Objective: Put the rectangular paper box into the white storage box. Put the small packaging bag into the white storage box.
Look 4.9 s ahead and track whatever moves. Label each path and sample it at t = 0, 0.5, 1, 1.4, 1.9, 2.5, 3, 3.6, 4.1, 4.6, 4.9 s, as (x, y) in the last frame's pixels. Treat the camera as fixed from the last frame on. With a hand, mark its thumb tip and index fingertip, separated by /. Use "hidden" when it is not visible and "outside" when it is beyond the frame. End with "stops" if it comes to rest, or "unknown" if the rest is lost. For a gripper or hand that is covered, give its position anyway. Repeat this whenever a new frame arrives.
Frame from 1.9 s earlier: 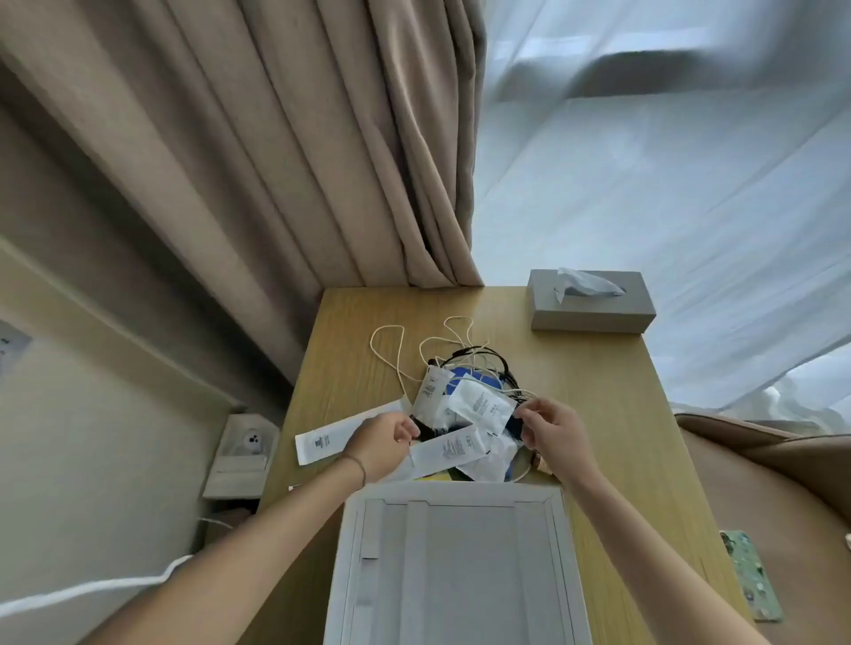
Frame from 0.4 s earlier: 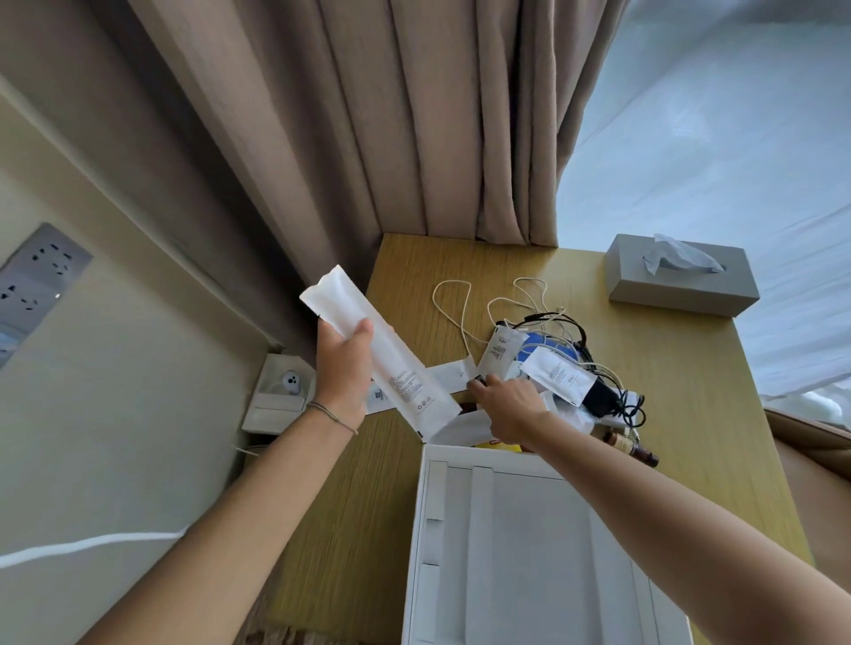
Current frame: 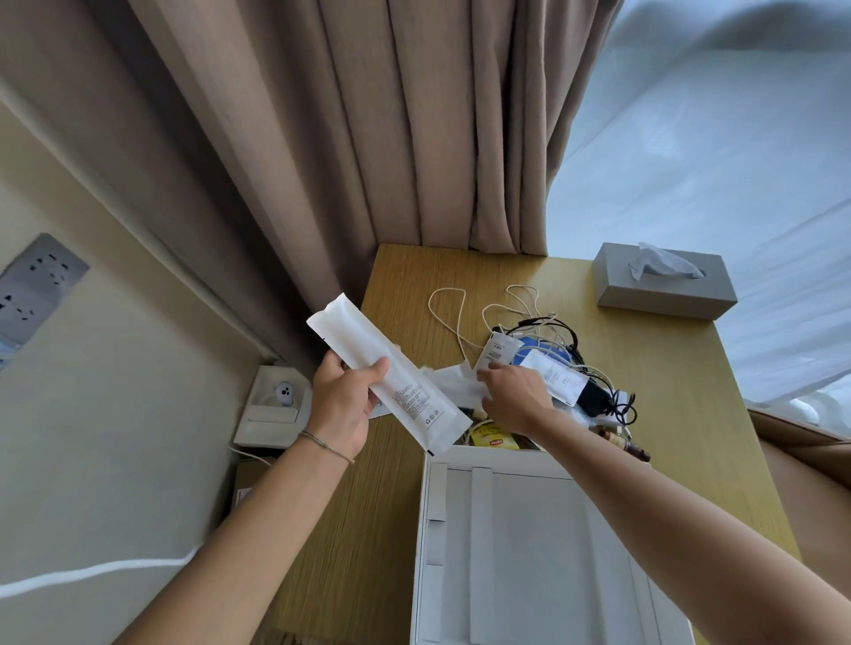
long white packet: (388, 374) (413, 424) (430, 477) (425, 506) (476, 527) (528, 544) (531, 545) (525, 564) stops
long white packet: (449, 386) (521, 396) (520, 535) (505, 539) (503, 526) (489, 563) stops
small white sachet: (556, 376) (556, 376) (556, 376) (556, 376) (556, 376) (556, 376) (556, 376) (545, 371) (527, 368) (552, 362) (573, 382)
left hand: (386, 363)/(375, 343) (411, 404)/(412, 394) (430, 462)/(435, 456) (435, 502)/(439, 489) (487, 524)/(491, 507) (539, 544)/(536, 531) (543, 548)/(532, 539) (542, 470)/(553, 471) (502, 405)/(511, 403) (488, 379)/(496, 374) (497, 363)/(487, 337)
right hand: (490, 393)/(480, 379) (519, 415)/(513, 407) (525, 545)/(522, 547) (515, 550)/(519, 560) (513, 549)/(530, 569) (596, 525)/(587, 534) (593, 522)/(584, 530) (574, 399)/(556, 388) (543, 395)/(543, 370) (554, 363)/(555, 369) (571, 366)/(571, 370)

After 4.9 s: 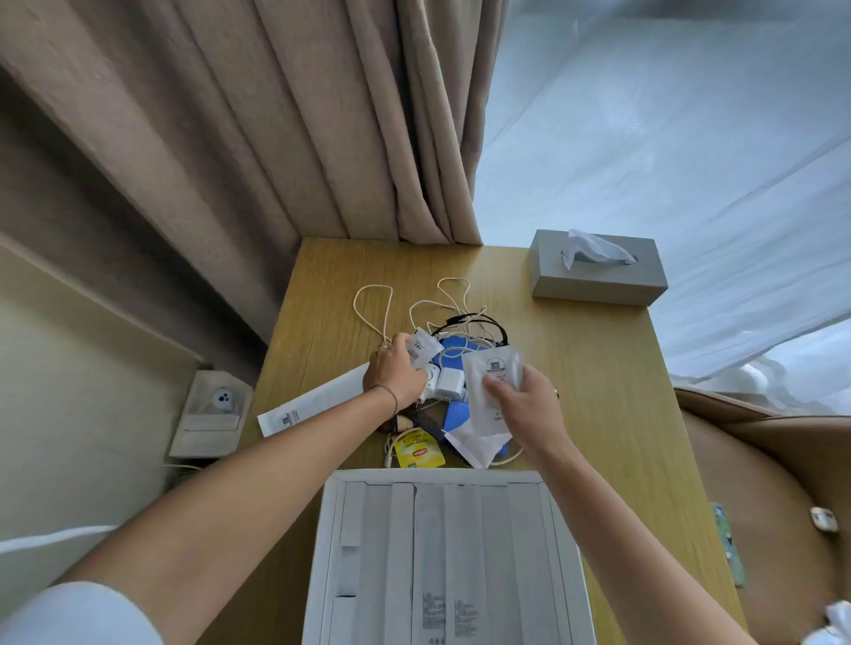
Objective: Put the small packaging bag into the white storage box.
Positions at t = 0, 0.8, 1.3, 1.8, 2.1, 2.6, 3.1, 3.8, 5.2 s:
small white sachet: (492, 388) (502, 486) (486, 586) (492, 620) (481, 621) (493, 621) stops
small white sachet: (422, 350) (399, 330) (390, 396) (432, 497) (430, 503) (471, 521) (480, 525) (494, 533) (494, 533)
sachet with blue patterned edge: (476, 444) (476, 444) (476, 444) (476, 444) (476, 444) (476, 444) (476, 444) (476, 439) (437, 422)
left hand: (419, 368)/(410, 340) (390, 345)/(395, 340) (390, 405)/(395, 400) (430, 512)/(437, 491) (434, 525)/(438, 498) (470, 536)/(462, 517) (489, 533)/(476, 527) (431, 477)/(446, 468) (329, 411)/(319, 386)
right hand: (487, 373)/(487, 377) (491, 475)/(494, 464) (477, 570)/(480, 557) (476, 573)/(481, 575) (489, 578)/(484, 579) (528, 575)/(533, 596) (523, 556)/(527, 572) (500, 427)/(472, 412) (429, 407)/(432, 395)

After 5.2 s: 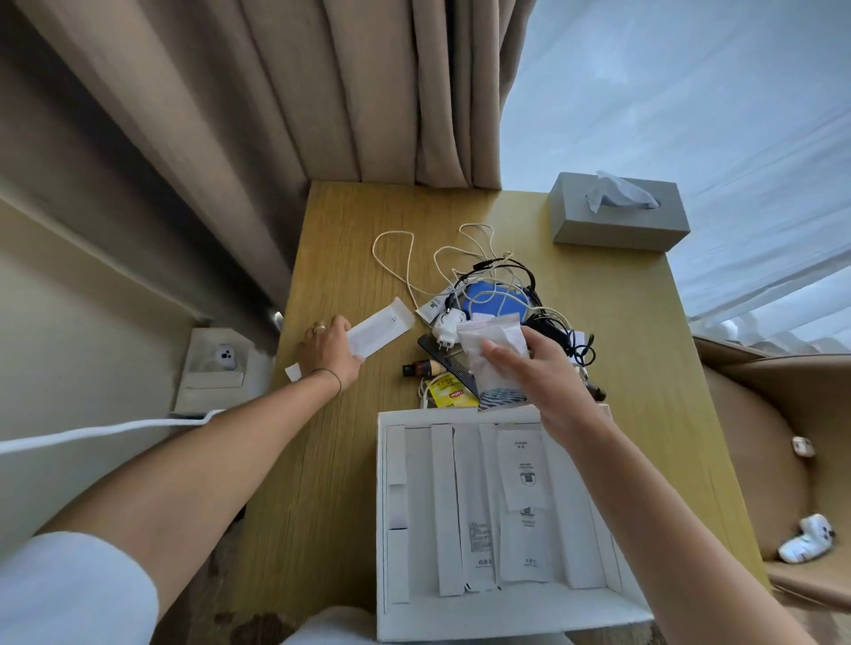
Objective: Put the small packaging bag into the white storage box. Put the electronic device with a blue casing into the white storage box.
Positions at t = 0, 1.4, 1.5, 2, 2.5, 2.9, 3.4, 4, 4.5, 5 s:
long white packet with logo: (359, 338) (507, 501) (509, 497) (523, 514) (521, 505) stops
sachet with blue patterned edge: (495, 359) (598, 417) (602, 424) (557, 445) (489, 462) stops
blue battery pack with black leads: (531, 388) (531, 388) (531, 388) (531, 388) (531, 388) (531, 388) (531, 388) (529, 374) (526, 373) (541, 340)
black power adapter: (548, 332) (548, 332) (548, 332) (548, 332) (548, 332) (548, 332) (548, 332) (548, 332) (548, 332) (534, 305)
left hand: (359, 359)/(347, 335) (511, 508)/(513, 494) (514, 510)/(514, 498) (526, 493)/(505, 518) (437, 479)/(448, 484) (447, 470)/(460, 471) (498, 381)/(510, 381) (522, 380)/(525, 352) (512, 382)/(518, 348) (560, 335)/(537, 344)
right hand: (483, 346)/(481, 335) (604, 428)/(594, 404) (607, 434)/(596, 409) (560, 461)/(550, 438) (494, 466)/(496, 463) (493, 465)/(499, 478) (564, 385)/(546, 381) (611, 341)/(593, 341) (600, 336)/(584, 337) (580, 288)/(564, 286)

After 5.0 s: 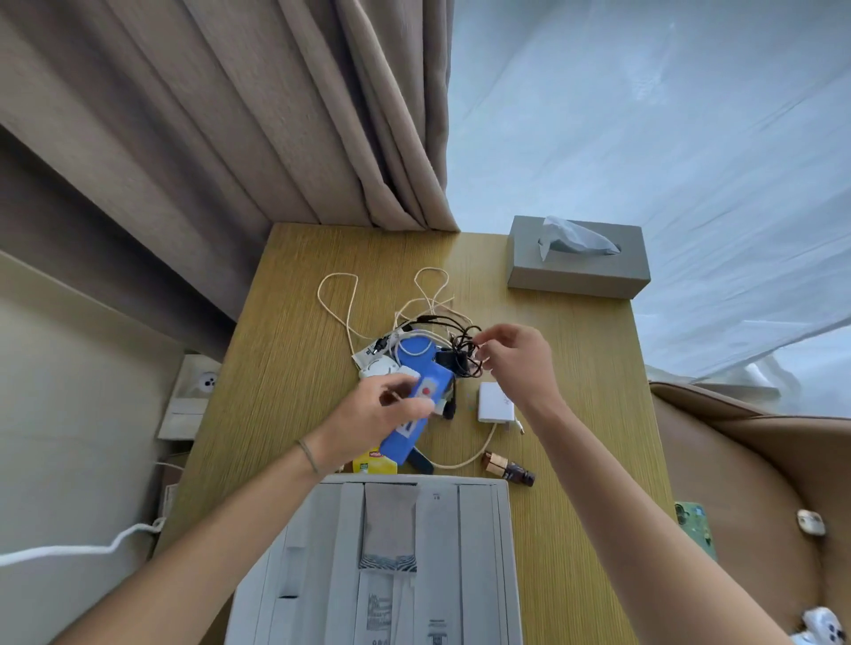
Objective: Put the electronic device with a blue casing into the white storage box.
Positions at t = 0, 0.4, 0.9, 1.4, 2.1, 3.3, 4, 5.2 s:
blue battery pack with black leads: (415, 412) (346, 409) (229, 393) (227, 438) (272, 486) (344, 576) (371, 627) outside
blue battery pack with black leads: (418, 352) (418, 352) (408, 357) (408, 350) (454, 334) (510, 272) (499, 323) (456, 382)
black power adapter: (455, 360) (416, 387) (371, 419) stops
left hand: (433, 408)/(420, 413) (340, 394)/(380, 398) (169, 346)/(275, 340) (178, 394)/(264, 390) (232, 443)/(298, 447) (347, 551)/(356, 536) (378, 602)/(379, 577) (449, 579)/(451, 577)
right hand: (492, 348)/(472, 346) (464, 343)/(444, 344) (428, 376)/(433, 363) (416, 375)/(425, 380) (472, 375)/(450, 354) (542, 288)/(523, 290) (526, 339)/(521, 330) (477, 384)/(474, 374)

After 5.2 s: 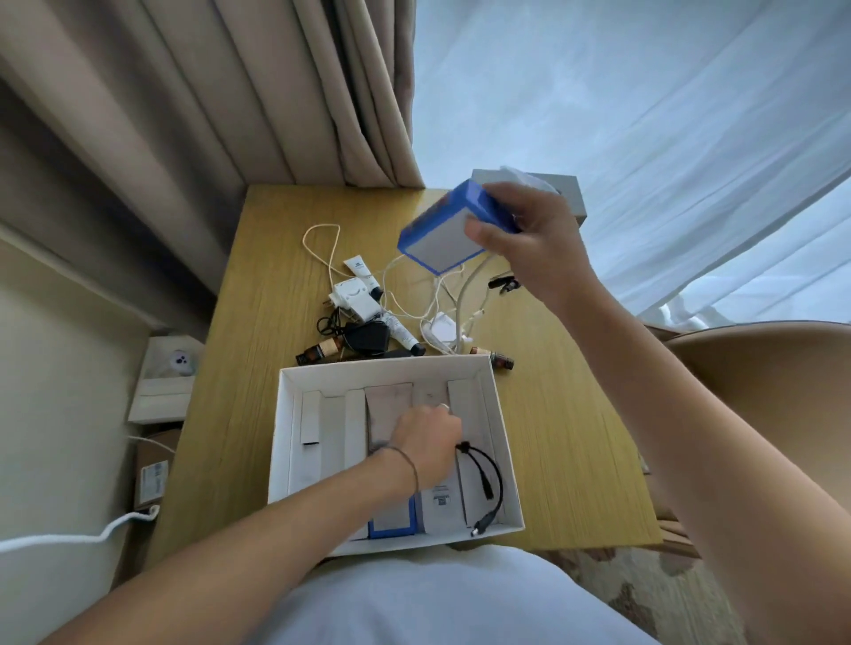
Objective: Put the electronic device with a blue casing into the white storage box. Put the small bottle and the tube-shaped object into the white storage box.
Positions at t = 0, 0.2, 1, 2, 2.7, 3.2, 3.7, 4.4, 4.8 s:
blue battery pack with black leads: (455, 229) (443, 247) (336, 244) (400, 406) (406, 403) (411, 405) (417, 400) stops
small brown bottle: (492, 358) (492, 358) (492, 358) (492, 358) (492, 358) (492, 358) (489, 357) (485, 355) (492, 338)
left hand: (449, 433)/(450, 436) (440, 321)/(432, 273) (300, 198)/(302, 210) (362, 394)/(381, 402) (392, 412)/(389, 388) (389, 416)/(391, 402) (409, 416)/(423, 411) (389, 329)/(405, 327) (391, 323)/(405, 327)
right hand: (471, 226)/(468, 221) (451, 243)/(449, 232) (423, 209)/(400, 226) (411, 405)/(413, 384) (453, 427)/(439, 405) (454, 467)/(447, 459) (482, 371)/(464, 367) (488, 358)/(487, 356) (489, 330)/(483, 338)

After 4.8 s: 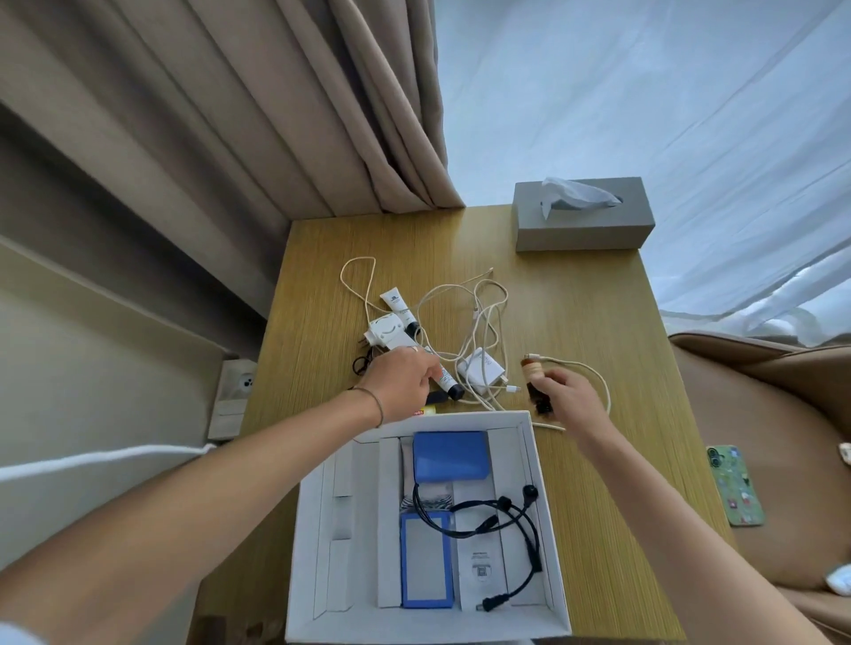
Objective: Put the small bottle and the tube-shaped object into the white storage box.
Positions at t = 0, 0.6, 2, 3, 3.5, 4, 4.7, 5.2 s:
small brown bottle: (536, 384) (520, 375) (490, 578) (486, 562) stops
white tube with black cap: (444, 378) hidden (434, 495) (467, 560) stops
white charger with cable: (481, 368) (481, 368) (481, 368) (481, 368) (481, 368) (474, 369) (475, 369) (452, 349)
left hand: (421, 371)/(438, 373) (438, 378)/(455, 373) (438, 485)/(433, 456) (487, 515)/(469, 491) (403, 409)/(418, 402) (365, 374)/(380, 368) (359, 354)/(374, 347) (374, 342)/(388, 310)
right hand: (532, 376)/(526, 384) (517, 365)/(506, 371) (495, 545)/(491, 529) (486, 480)/(479, 478) (515, 370)/(505, 372) (475, 378)/(495, 372) (463, 380)/(479, 365) (440, 355)/(448, 347)

